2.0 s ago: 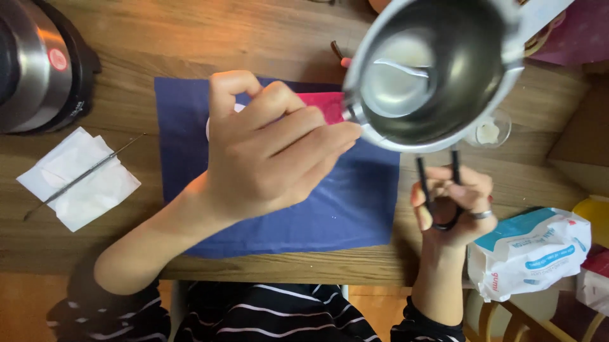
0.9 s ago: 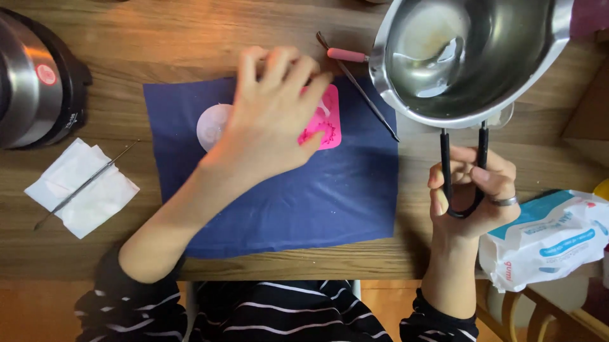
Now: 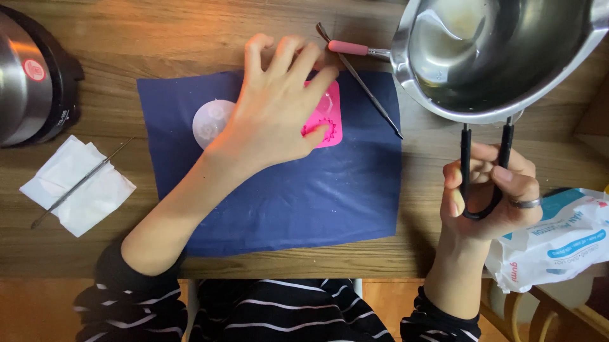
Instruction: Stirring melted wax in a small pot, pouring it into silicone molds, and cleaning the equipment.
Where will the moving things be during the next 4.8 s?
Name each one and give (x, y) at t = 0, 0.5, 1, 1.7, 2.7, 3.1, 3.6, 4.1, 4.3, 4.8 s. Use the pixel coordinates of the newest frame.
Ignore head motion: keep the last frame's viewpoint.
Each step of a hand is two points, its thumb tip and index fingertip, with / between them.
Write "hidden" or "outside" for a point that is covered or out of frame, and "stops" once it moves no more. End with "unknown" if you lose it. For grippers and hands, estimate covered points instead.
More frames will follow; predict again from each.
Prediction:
steel melting pot with black handle: (497, 46) (539, 40) (528, 41) (495, 41) (371, 84) (359, 93) (353, 94) (347, 95) (343, 97) (340, 98)
left hand: (319, 119)/(325, 73) (317, 119)/(304, 83) (315, 112)/(301, 85) (294, 115)/(270, 94) (260, 129)/(245, 153) (228, 118)/(242, 94) (226, 117)/(244, 88) (224, 116)/(234, 78) stops
right hand: (499, 175)/(466, 148) (536, 171)/(501, 154) (530, 172)/(492, 143) (501, 171)/(464, 145) (419, 185)/(402, 161) (410, 181)/(397, 162) (406, 178)/(392, 164) (403, 177)/(391, 168) (396, 179)/(388, 166) (395, 182)/(388, 170)

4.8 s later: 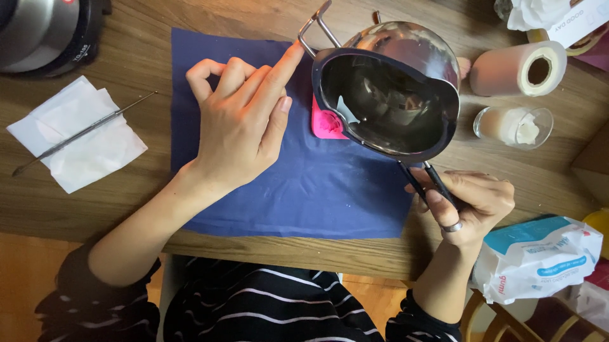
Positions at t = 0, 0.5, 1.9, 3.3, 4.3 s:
left hand: (280, 89)/(297, 50) (281, 92)/(296, 52) (279, 89)/(296, 50) (290, 98)/(301, 53) (315, 122)/(293, 131)

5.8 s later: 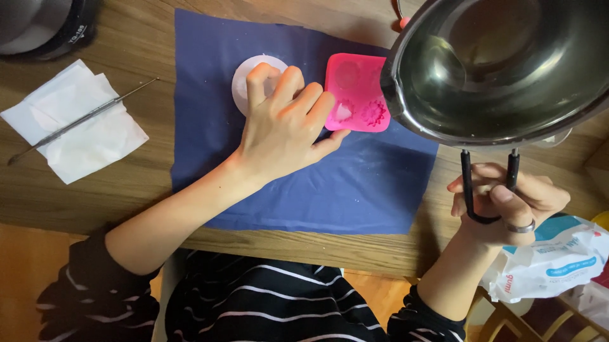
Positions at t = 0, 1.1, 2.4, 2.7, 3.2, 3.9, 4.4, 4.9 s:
left hand: (347, 120)/(316, 111) (346, 121)/(313, 106) (347, 115)/(351, 104) (348, 129)/(351, 99) (356, 115)/(349, 105) stops
right hand: (497, 193)/(489, 211) (510, 192)/(494, 170) (508, 190)/(493, 171) (508, 191)/(516, 168) (509, 191)/(498, 173) (508, 191)/(512, 169) (508, 191)/(502, 172) (509, 192)/(512, 168)

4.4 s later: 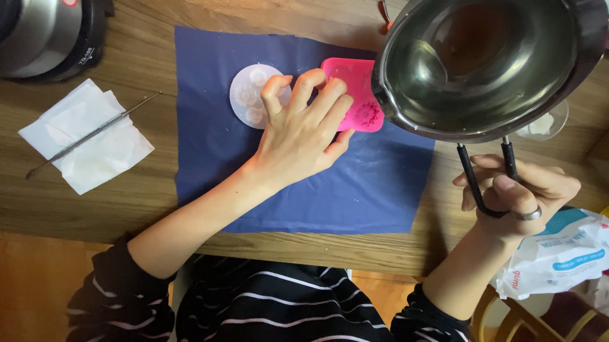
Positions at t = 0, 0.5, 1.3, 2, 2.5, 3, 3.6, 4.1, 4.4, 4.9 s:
steel melting pot with black handle: (486, 62) (486, 64) (483, 67) (482, 67) (482, 65) (453, 85) (434, 85) (429, 87) stops
left hand: (345, 121)/(337, 107) (348, 120)/(337, 107) (336, 134)/(329, 92) (345, 121)/(337, 100) (346, 120)/(338, 100) (337, 124)/(341, 68) (321, 136)/(347, 70) stops
right hand: (505, 184)/(497, 166) (506, 185)/(507, 161) (503, 185)/(488, 171) (505, 186)/(496, 168) (506, 184)/(508, 160) (493, 175)/(477, 167) (483, 171)/(472, 166) (481, 176)/(469, 163) stops

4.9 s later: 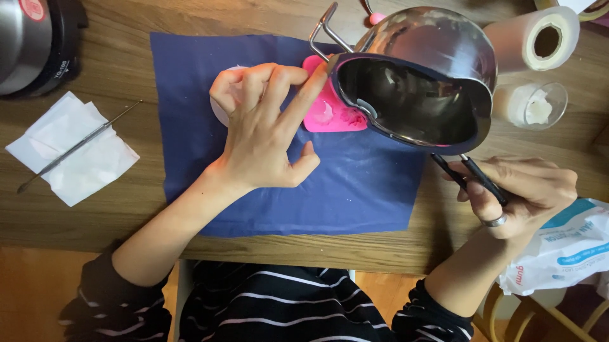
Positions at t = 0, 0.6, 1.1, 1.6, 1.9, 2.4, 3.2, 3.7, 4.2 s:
steel melting pot with black handle: (415, 84) (410, 83) (407, 79) (412, 82) (401, 85) (399, 82) (406, 89) (403, 89) (415, 82)
left hand: (307, 141)/(326, 69) (307, 140)/(322, 68) (310, 136)/(321, 64) (309, 142)/(325, 68) (302, 142)/(317, 72) (302, 138)/(312, 67) (301, 145)/(318, 79) (298, 145)/(311, 85) (310, 142)/(325, 72)
right hand: (476, 173)/(459, 161) (472, 172)/(456, 161) (468, 171)/(452, 161) (474, 172)/(459, 157) (466, 177)/(452, 161) (461, 175)/(450, 159) (472, 181)/(457, 167) (471, 183)/(456, 166) (477, 178)/(465, 163)

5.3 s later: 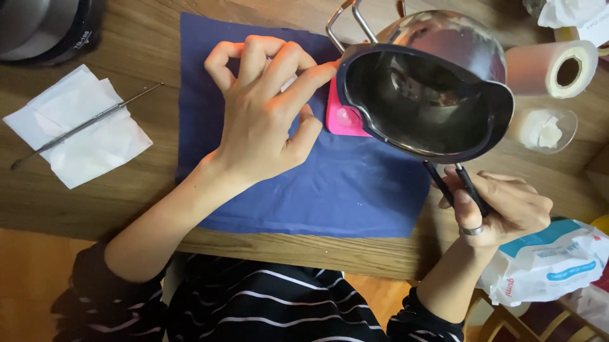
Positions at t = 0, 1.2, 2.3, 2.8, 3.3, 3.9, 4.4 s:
steel melting pot with black handle: (424, 87) (412, 96) (430, 90) (488, 78) (477, 76) (483, 74) (513, 70)
left hand: (295, 107)/(329, 78) (293, 103)/(320, 85) (289, 105)/(324, 72) (337, 131)/(305, 107) (358, 131)/(320, 102) (360, 129)/(317, 104) (354, 131)/(316, 100)
right hand: (462, 183)/(455, 174) (459, 191)/(445, 177) (467, 175)/(458, 171) (495, 187)/(477, 173) (489, 183)/(476, 169) (496, 181)/(478, 163) (516, 177)/(498, 163)

